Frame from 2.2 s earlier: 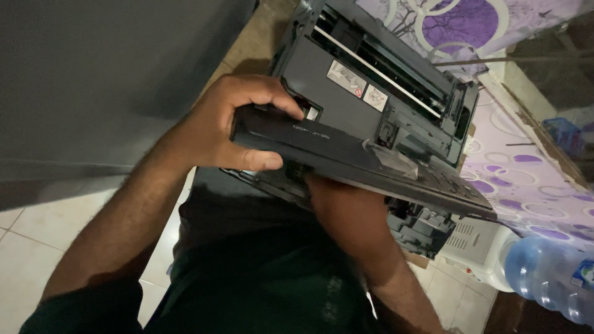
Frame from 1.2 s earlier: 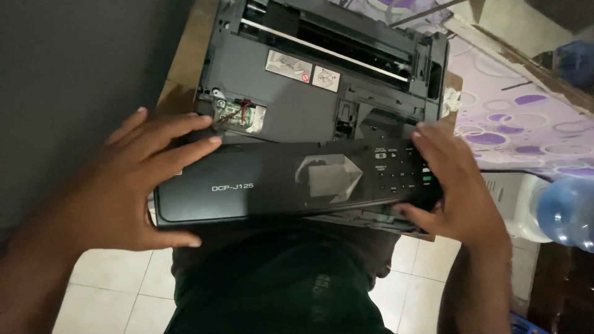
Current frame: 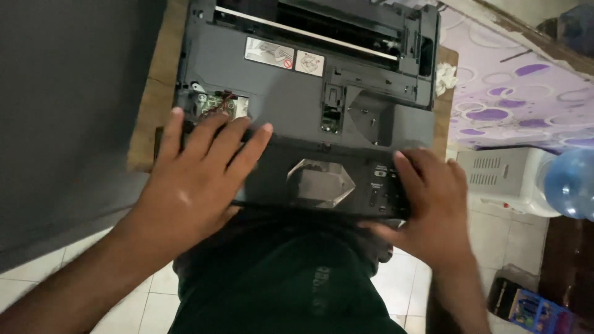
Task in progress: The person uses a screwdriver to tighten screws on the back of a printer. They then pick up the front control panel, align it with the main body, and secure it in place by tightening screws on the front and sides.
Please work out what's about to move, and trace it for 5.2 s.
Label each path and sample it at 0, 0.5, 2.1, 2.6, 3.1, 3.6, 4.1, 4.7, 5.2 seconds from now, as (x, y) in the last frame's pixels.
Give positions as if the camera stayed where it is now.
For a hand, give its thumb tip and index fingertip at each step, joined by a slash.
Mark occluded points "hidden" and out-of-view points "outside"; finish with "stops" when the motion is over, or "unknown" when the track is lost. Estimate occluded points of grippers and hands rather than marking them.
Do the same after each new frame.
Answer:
black printer control panel: (297, 178) (298, 168) (315, 204) (317, 186) (320, 189) (319, 184) (313, 189) (311, 187) (308, 185)
left hand: (233, 209)/(267, 130) (233, 190)/(266, 129) (193, 137)/(174, 101) (192, 150)/(175, 99) (182, 137)/(172, 91) (179, 182)/(160, 117) (169, 203)/(166, 126) (191, 185)/(152, 111) (279, 174)/(295, 168)
right hand: (364, 225)/(395, 153) (359, 206)/(401, 147) (431, 211)/(430, 168) unknown

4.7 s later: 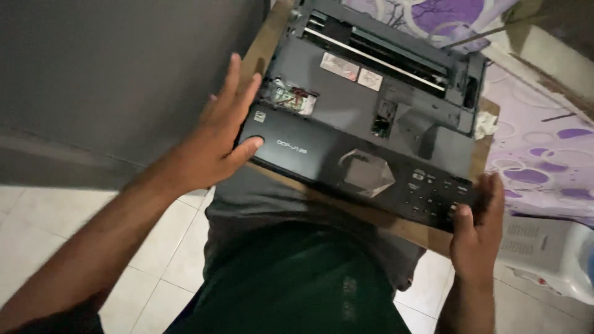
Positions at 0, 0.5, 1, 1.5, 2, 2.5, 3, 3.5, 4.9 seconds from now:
black printer control panel: (357, 170) (355, 168) (353, 167) (367, 171) (357, 172) (348, 174) (352, 179) (328, 189) (368, 174)
left hand: (263, 142)/(256, 74) (332, 153)/(353, 141) (330, 207)/(372, 139) (374, 163)/(392, 150) (284, 103)/(255, 62) (260, 95)/(252, 86) (277, 180)/(278, 120) (296, 197)/(324, 147) (432, 117)/(414, 124)
right hand: (466, 205)/(497, 176) (358, 198)/(392, 165) (374, 215)/(443, 165) (360, 208)/(397, 158) (491, 190)/(507, 170) (494, 180)/(468, 160) (526, 196)/(503, 162) (524, 187)/(499, 163) outside

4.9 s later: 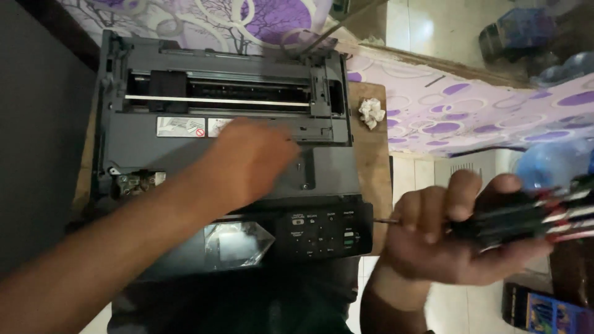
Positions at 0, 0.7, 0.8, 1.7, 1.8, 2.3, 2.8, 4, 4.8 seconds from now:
black and red multi-bit screwdriver: (515, 218) (487, 193) (482, 196) (482, 199) (477, 197) (459, 191) (444, 181) (429, 168) (417, 194)
left hand: (284, 157)/(271, 169) (288, 159)/(290, 177) (295, 156)/(292, 172) (353, 202)/(351, 204) (351, 199)/(350, 206) (347, 197)/(340, 205) (343, 189)/(362, 199) (370, 203)/(375, 191) (374, 215)/(371, 197)
right hand: (540, 247)/(499, 186) (472, 212)/(511, 173) (467, 213)/(499, 174) (468, 218)/(466, 175) (462, 216)/(461, 175) (437, 207)/(439, 171) (412, 193)/(416, 161) (401, 181)/(408, 154) (388, 215)/(466, 138)

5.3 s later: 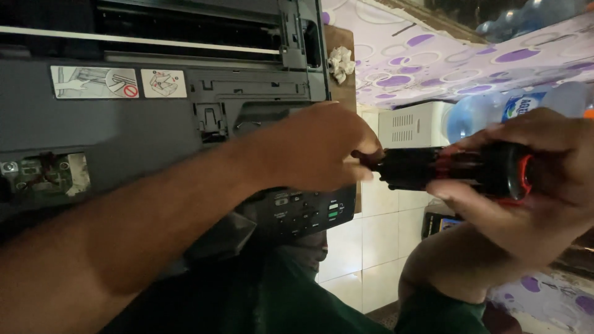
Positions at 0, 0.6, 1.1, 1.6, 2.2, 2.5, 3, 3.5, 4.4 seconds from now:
black and red multi-bit screwdriver: (445, 169) (446, 175) (438, 176) (439, 186) (436, 191) (447, 182) (449, 165) (451, 175) (445, 188)
left hand: (373, 179)/(373, 167) (380, 185)/(370, 180) (372, 179)/(358, 170) (374, 193)/(354, 173) (369, 190)/(358, 180) (375, 195)/(378, 176) (379, 181)/(379, 167) (372, 177)/(347, 182) (376, 194)/(355, 182)
right hand: (427, 189)/(501, 128) (438, 202)/(482, 156) (447, 190)/(510, 170) (481, 217)/(480, 172) (435, 227)/(454, 191) (432, 194)/(483, 155) (441, 196)/(487, 121) (456, 212)/(478, 136) (442, 230)/(450, 128)

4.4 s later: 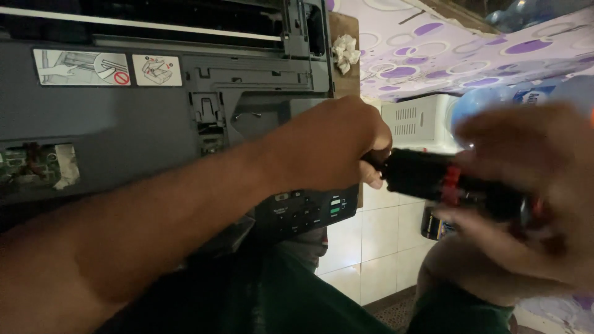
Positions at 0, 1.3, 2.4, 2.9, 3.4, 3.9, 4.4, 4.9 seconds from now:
black and red multi-bit screwdriver: (455, 184) (460, 164) (459, 163) (455, 167) (463, 161) (457, 179) (461, 170) (429, 151)
left hand: (380, 189)/(359, 176) (383, 175)/(355, 167) (382, 182)/(366, 167) (368, 172)/(381, 159) (387, 169)/(369, 165) (375, 164)/(353, 166) (379, 175)/(353, 164) (388, 168)/(366, 162)
right hand: (450, 228)/(463, 120) (447, 170)/(492, 152) (445, 178)/(482, 111) (448, 162)/(485, 130) (446, 185)/(494, 121) (436, 212)/(462, 166) (463, 186)/(468, 155) (429, 178)/(434, 124)

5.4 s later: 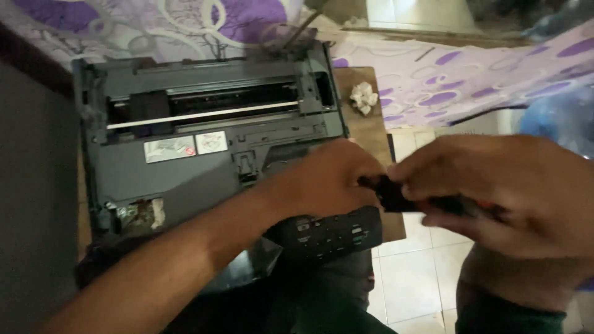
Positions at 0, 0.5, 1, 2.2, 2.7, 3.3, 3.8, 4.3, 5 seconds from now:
black and red multi-bit screwdriver: (422, 198) (420, 183) (407, 185) (442, 189) (381, 192) (447, 190) (426, 182) (420, 180) (435, 192)
left hand: (385, 197)/(362, 202) (379, 194)/(368, 196) (386, 199)/(367, 195) (383, 193)/(393, 186) (400, 198)/(409, 190) (371, 189)/(365, 188) (382, 196)/(383, 193) (382, 203)/(384, 193) (382, 205)/(378, 196)
right hand: (431, 218)/(407, 193) (436, 212)/(408, 156) (386, 211)/(418, 189) (440, 195)/(412, 194) (391, 213)/(377, 188) (442, 203)/(428, 161) (397, 200)/(428, 147) (388, 204)/(421, 147) (408, 202)/(453, 156)

